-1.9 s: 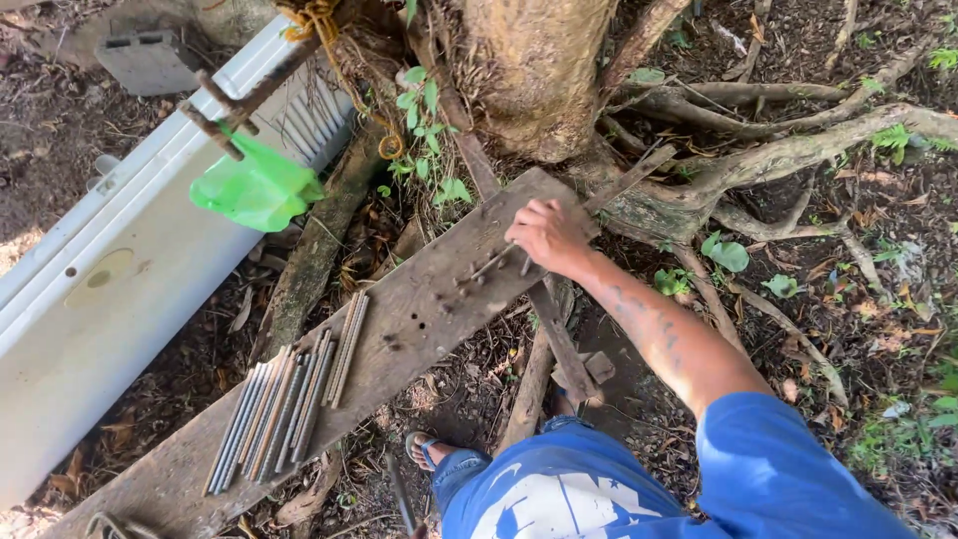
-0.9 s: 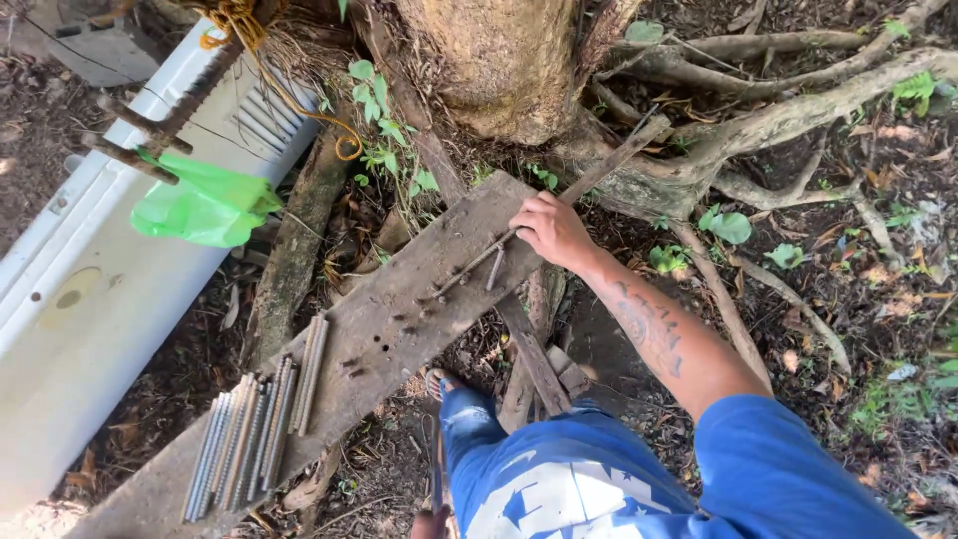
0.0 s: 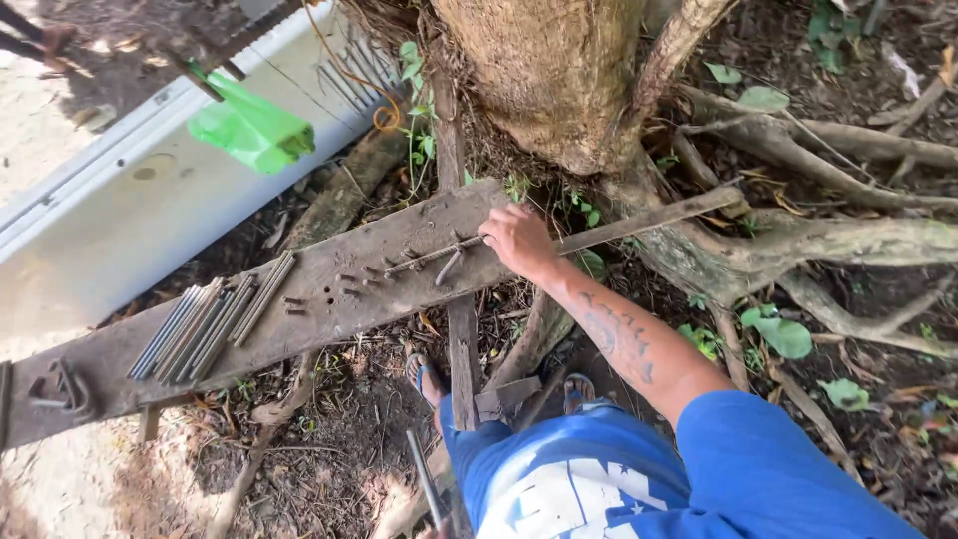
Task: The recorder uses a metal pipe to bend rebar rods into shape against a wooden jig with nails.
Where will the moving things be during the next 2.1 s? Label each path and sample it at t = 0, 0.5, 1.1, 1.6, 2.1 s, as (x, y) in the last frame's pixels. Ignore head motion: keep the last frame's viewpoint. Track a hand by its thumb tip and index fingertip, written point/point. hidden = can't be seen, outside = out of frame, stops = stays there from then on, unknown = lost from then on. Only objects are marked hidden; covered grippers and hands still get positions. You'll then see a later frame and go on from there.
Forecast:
shiny metal pipe: (374, 475) (409, 537) (426, 517) (390, 512) (365, 463)
short rebar rod: (437, 253) (420, 270) (433, 261) (428, 238) (431, 233)
right hand: (482, 240)/(483, 234) (469, 247)/(467, 245) (482, 243)/(480, 239) (481, 218)/(476, 213) (483, 215)/(478, 208)

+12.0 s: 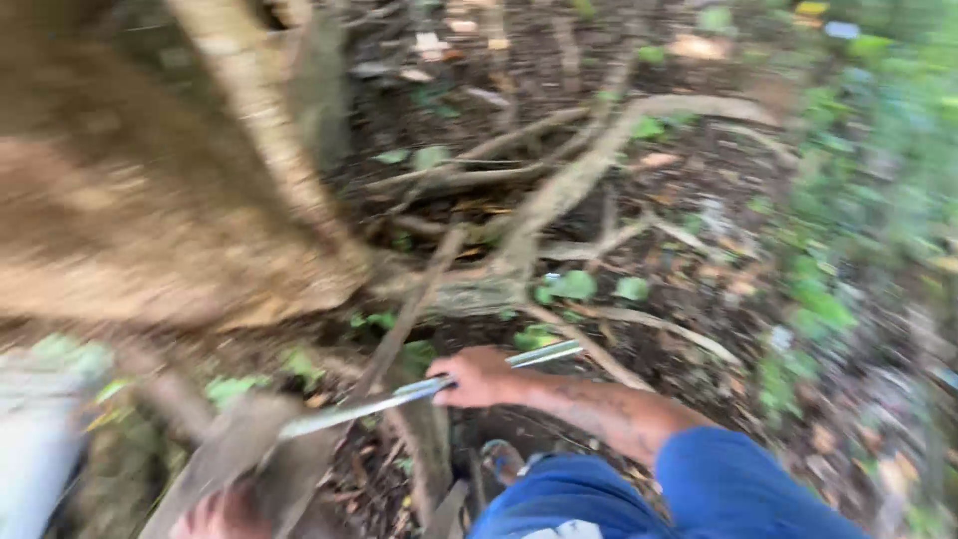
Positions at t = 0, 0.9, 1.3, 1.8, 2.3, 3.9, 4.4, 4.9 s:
shiny metal pipe: (431, 386) (348, 299) (335, 302) (353, 319) (364, 326) hidden hidden hidden
left hand: (249, 493)/(245, 481) (230, 495)/(225, 483) (231, 496)/(222, 478) (229, 501)/(218, 477) (229, 505)/(224, 477) outside outside outside
right hand: (439, 401)/(431, 380) (358, 315)/(340, 310) (343, 320)/(322, 317) (356, 337)/(338, 332) (366, 344)/(344, 340) unknown

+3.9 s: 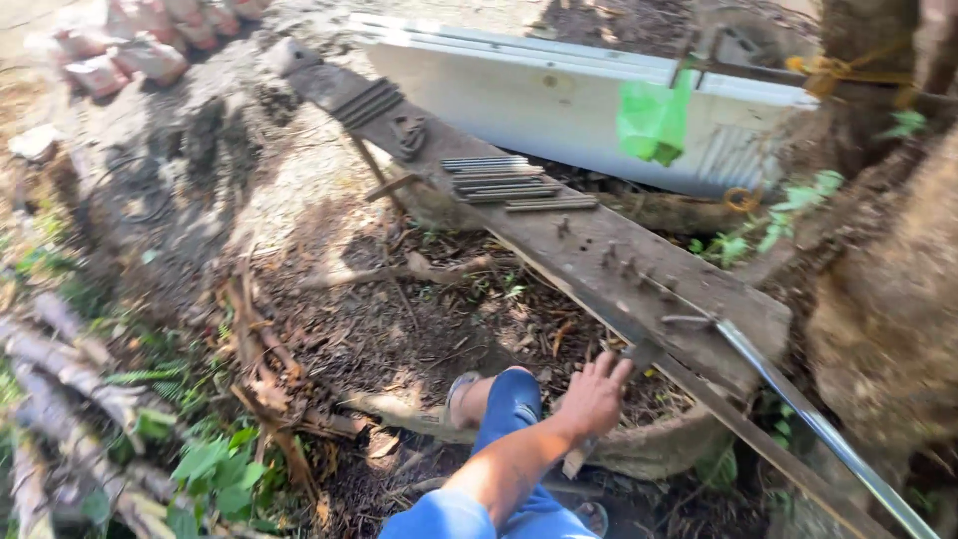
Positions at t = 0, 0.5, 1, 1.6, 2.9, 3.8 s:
left hand: (616, 398)/(627, 360) (600, 400)/(621, 356) (622, 417)/(637, 375) (627, 400)/(647, 361) stops

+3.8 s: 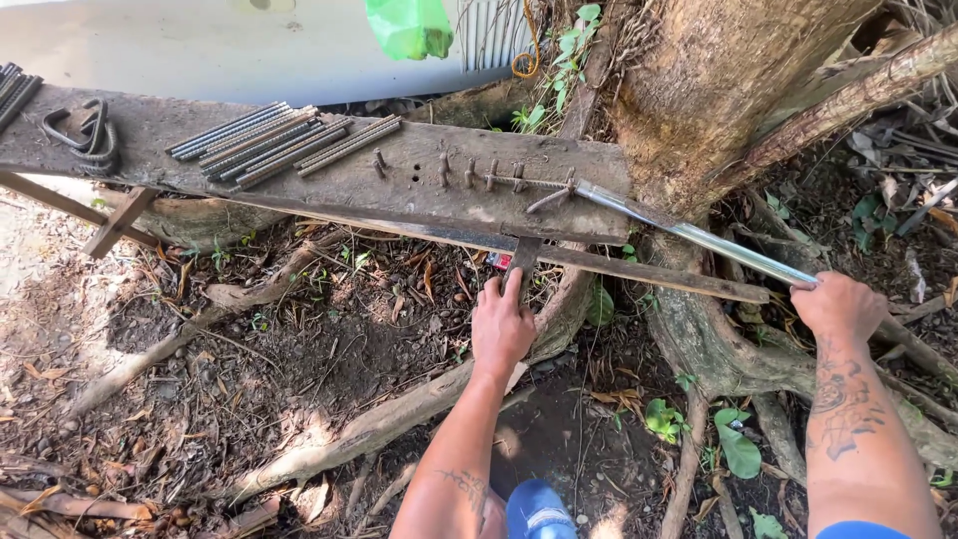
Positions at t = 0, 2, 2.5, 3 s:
left hand: (520, 311)/(514, 268) (503, 285)/(513, 244) (532, 301)/(530, 259) (524, 303)/(521, 260)

